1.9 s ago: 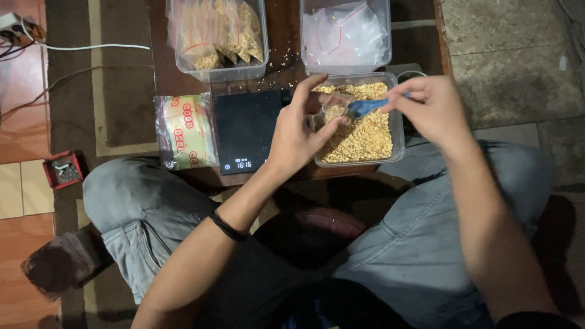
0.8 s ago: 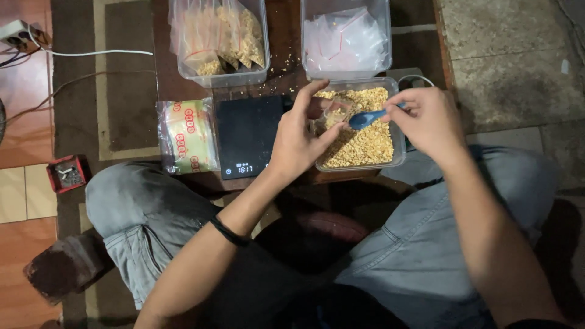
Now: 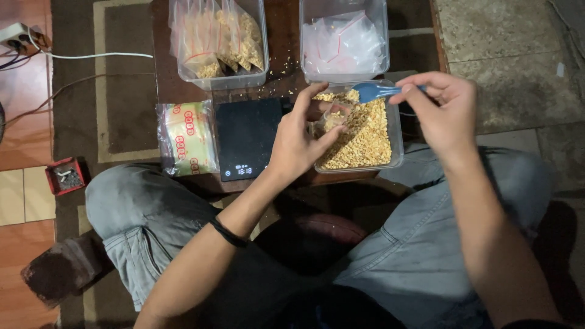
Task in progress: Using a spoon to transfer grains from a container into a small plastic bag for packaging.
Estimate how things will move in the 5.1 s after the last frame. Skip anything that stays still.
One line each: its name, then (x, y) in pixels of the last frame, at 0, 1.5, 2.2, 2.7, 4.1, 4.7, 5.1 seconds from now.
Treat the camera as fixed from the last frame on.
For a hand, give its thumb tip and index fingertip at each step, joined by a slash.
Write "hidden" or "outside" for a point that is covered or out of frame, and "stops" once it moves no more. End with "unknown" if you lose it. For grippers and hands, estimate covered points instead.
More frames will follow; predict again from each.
blue plastic spoon: (386, 90) (384, 100) (378, 94) (374, 118) (376, 122) (381, 113) (382, 92)
right hand: (404, 90)/(399, 82) (400, 98)/(391, 94) (394, 93)/(387, 87) (392, 115)/(385, 110) (392, 117)/(384, 113) (398, 110)/(389, 105) (403, 91)/(396, 85)

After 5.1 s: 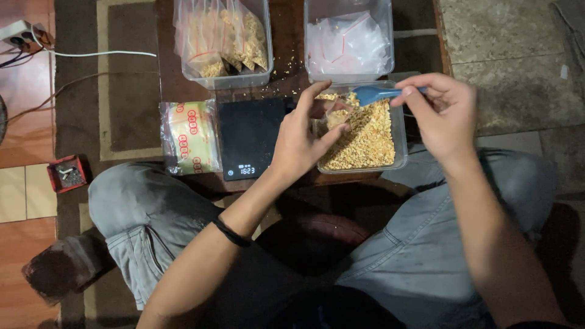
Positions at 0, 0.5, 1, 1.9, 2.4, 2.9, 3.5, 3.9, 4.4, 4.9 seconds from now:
blue plastic spoon: (385, 93) (386, 107) (373, 116) (379, 94) (375, 124) (386, 111) (376, 95) (377, 120) (369, 130) (388, 93)
left hand: (346, 130)/(327, 83) (344, 124)/(327, 80) (347, 126)/(328, 80) (345, 126)/(328, 82) (340, 120)/(322, 78) (343, 122)/(323, 79) (346, 126)/(326, 81) (344, 123)/(325, 78) (342, 121)/(322, 78) (345, 132)/(327, 84)
right hand: (406, 93)/(399, 87) (407, 102)/(398, 100) (388, 113)/(382, 110) (398, 94)/(388, 85) (393, 119)/(386, 117) (400, 107)/(392, 103) (393, 96)/(386, 89) (395, 116)/(386, 113) (384, 124)/(375, 124) (412, 92)/(403, 86)

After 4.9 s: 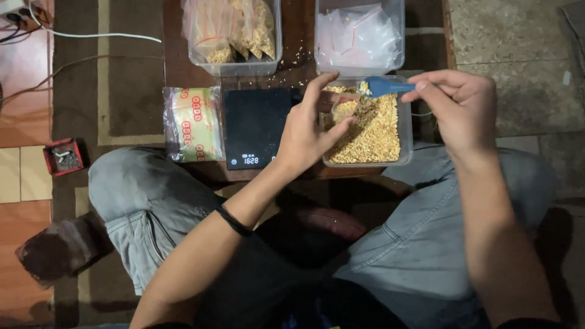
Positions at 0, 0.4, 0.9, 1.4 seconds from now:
blue plastic spoon: (396, 87) (379, 85) (375, 115) (398, 88)
right hand: (420, 87)/(411, 80) (406, 88)/(400, 77) (390, 114)/(381, 111) (421, 85)/(414, 78)

